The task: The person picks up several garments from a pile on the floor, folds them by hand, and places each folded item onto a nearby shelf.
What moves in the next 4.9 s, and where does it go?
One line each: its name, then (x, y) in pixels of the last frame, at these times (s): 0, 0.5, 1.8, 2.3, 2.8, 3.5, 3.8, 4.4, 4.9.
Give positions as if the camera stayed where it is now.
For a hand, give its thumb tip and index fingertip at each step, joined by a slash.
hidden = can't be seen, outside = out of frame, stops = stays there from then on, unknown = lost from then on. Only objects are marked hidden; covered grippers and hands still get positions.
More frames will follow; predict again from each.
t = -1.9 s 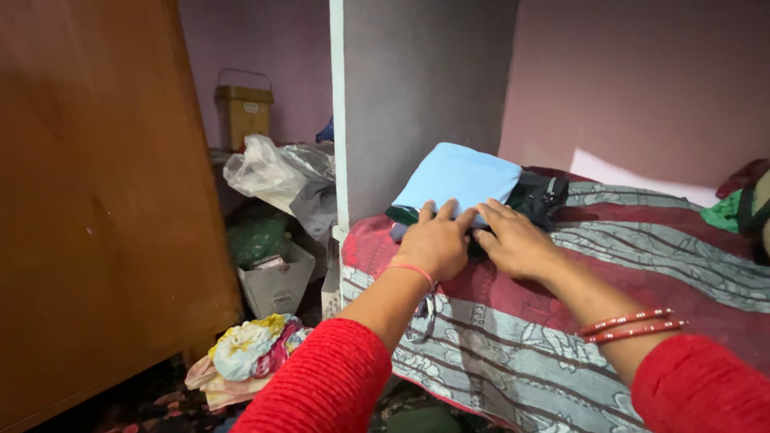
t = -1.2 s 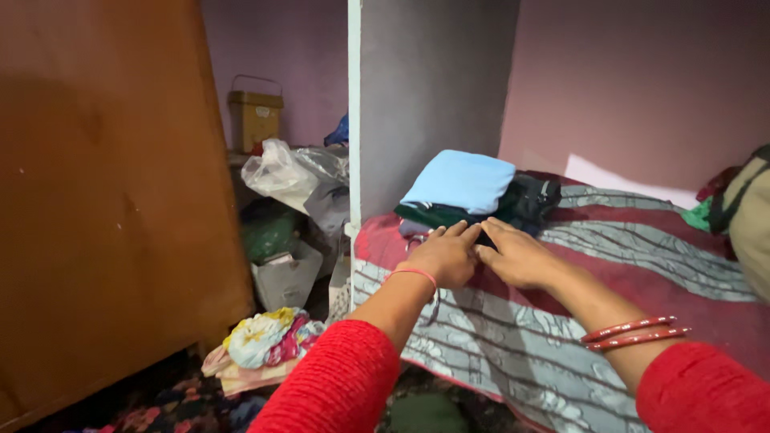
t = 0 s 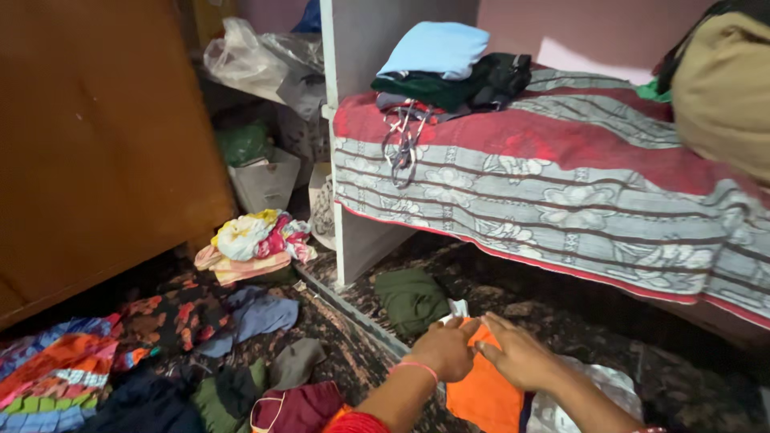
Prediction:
orange folded garment: (487, 385) (487, 385) (487, 358) (493, 355) (486, 364) (454, 317) (432, 291) (381, 225) (380, 86)
left hand: (477, 348)/(477, 318) (476, 377)/(476, 347) (469, 404)/(461, 388) (480, 374)/(472, 384) (460, 364)/(461, 371) (413, 289)/(436, 291) (367, 240)/(415, 256) (308, 175)/(346, 191) (335, 93)/(343, 56)
right hand: (482, 347)/(489, 316) (479, 374)/(486, 346) (482, 430)/(483, 392) (489, 426)/(482, 387) (478, 389)/(470, 379) (506, 298)/(467, 309) (487, 277)/(454, 275) (442, 209)/(430, 202) (456, 84)/(434, 73)

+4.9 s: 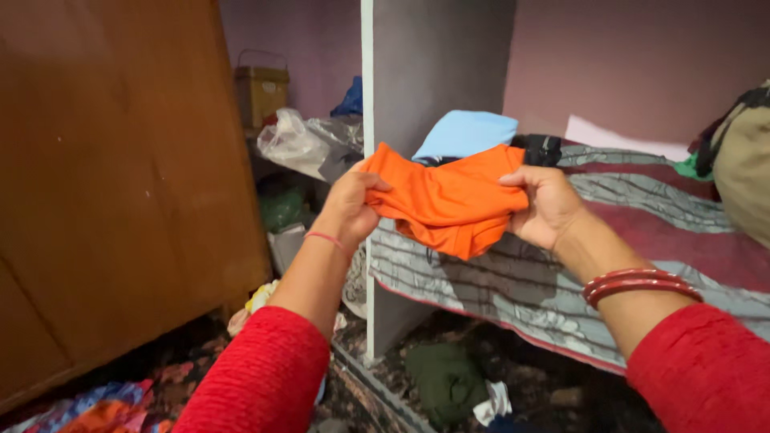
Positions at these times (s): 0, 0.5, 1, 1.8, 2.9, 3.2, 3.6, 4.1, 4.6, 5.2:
orange folded garment: (448, 198) (474, 150) (484, 128) (484, 133) (474, 148) (470, 136) stops
left hand: (386, 183)/(396, 149) (422, 144)/(425, 111) (434, 122)/(440, 95) (435, 123)/(440, 104) (471, 140)/(473, 141) (471, 146)/(473, 141) (476, 139)/(471, 140) (472, 155)/(474, 143) (475, 169)/(478, 149) (518, 280)/(523, 250)
right hand: (508, 178)/(484, 165) (523, 138)/(518, 118) (522, 124)/(528, 97) (515, 128)/(541, 99) (484, 147)/(485, 141) (479, 151)/(483, 143) (487, 146)/(490, 134) (482, 158)/(485, 147) (485, 177)/(493, 155) (530, 280)/(537, 251)

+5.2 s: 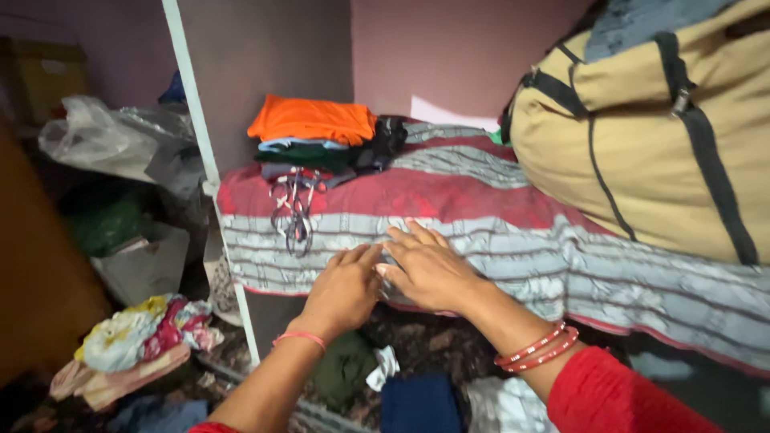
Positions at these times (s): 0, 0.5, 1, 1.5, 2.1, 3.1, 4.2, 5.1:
white and grey patterned garment: (508, 407) (508, 407) (508, 407) (508, 407) (508, 407) (508, 407) (508, 407) outside
left hand: (376, 274)/(377, 244) (459, 432)/(459, 392) outside outside outside (557, 415)/(543, 381) outside/(517, 415) (522, 429)/(483, 413)
right hand: (384, 273)/(389, 243) outside/(474, 397) outside outside outside (561, 421)/(556, 391) outside/(542, 416) (545, 422)/(563, 402)

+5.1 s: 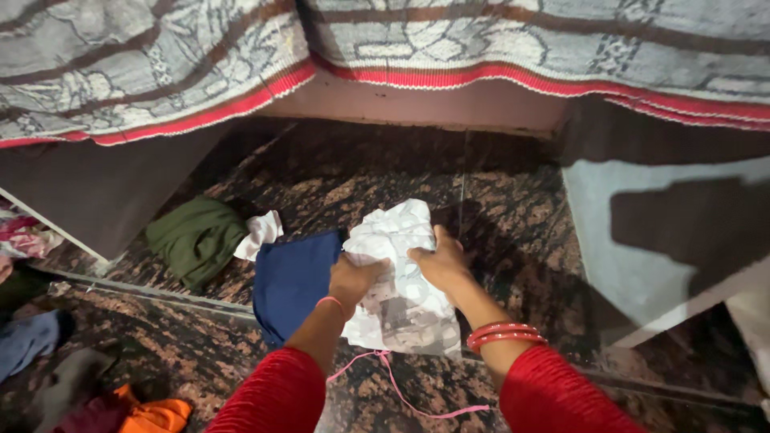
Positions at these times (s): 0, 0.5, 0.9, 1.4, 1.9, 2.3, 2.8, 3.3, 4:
white and grey patterned garment: (399, 279) (357, 257) (266, 273) outside hidden hidden hidden hidden outside
left hand: (389, 265)/(352, 256) (334, 229)/(322, 229) (252, 202)/(282, 220) outside unknown
right hand: (409, 251)/(438, 225) (361, 208)/(393, 176) (293, 164)/(311, 146) (46, 79)/(81, 108) unknown

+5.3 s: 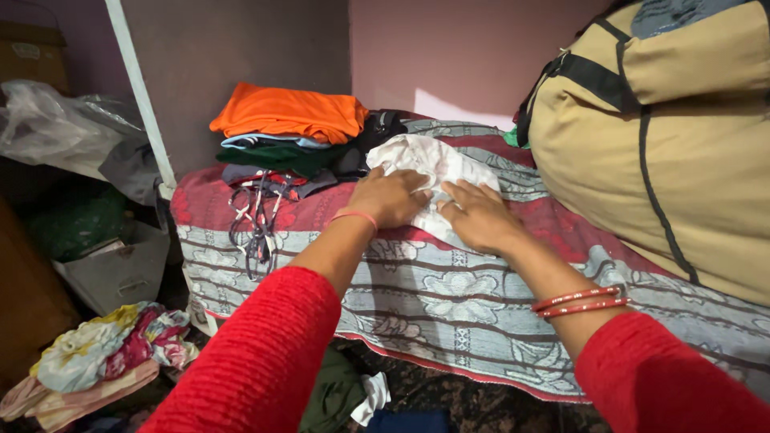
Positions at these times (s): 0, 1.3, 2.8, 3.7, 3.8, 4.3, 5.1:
navy blue folded garment: (407, 422) (407, 422) (407, 422) (407, 422) (407, 422) outside outside
left hand: (435, 195)/(435, 177) (439, 330)/(441, 276) outside outside outside outside (375, 425)/(365, 411)
right hand: (442, 205)/(445, 183) (455, 329)/(453, 280) outside outside outside outside outside/(446, 417)

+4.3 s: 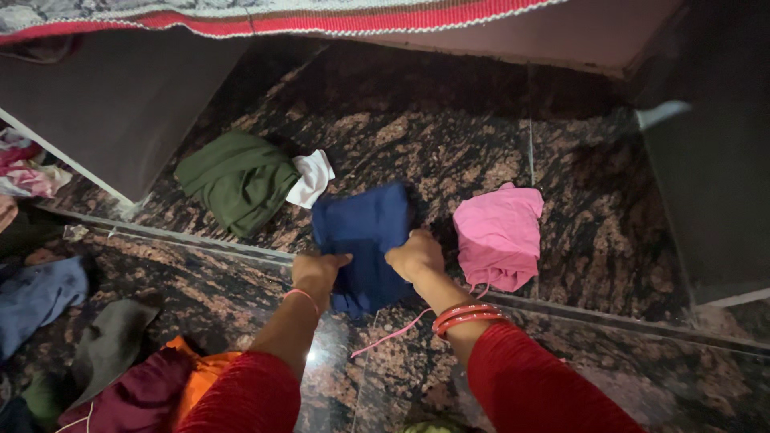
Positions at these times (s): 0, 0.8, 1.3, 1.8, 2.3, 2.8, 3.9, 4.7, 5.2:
navy blue folded garment: (363, 247) (320, 215) (213, 199) outside hidden hidden hidden outside outside
left hand: (351, 251)/(335, 253) (292, 200)/(277, 188) (141, 171)/(95, 137) unknown
right hand: (394, 257)/(410, 244) (366, 193)/(388, 170) (272, 166)/(296, 133) outside unknown

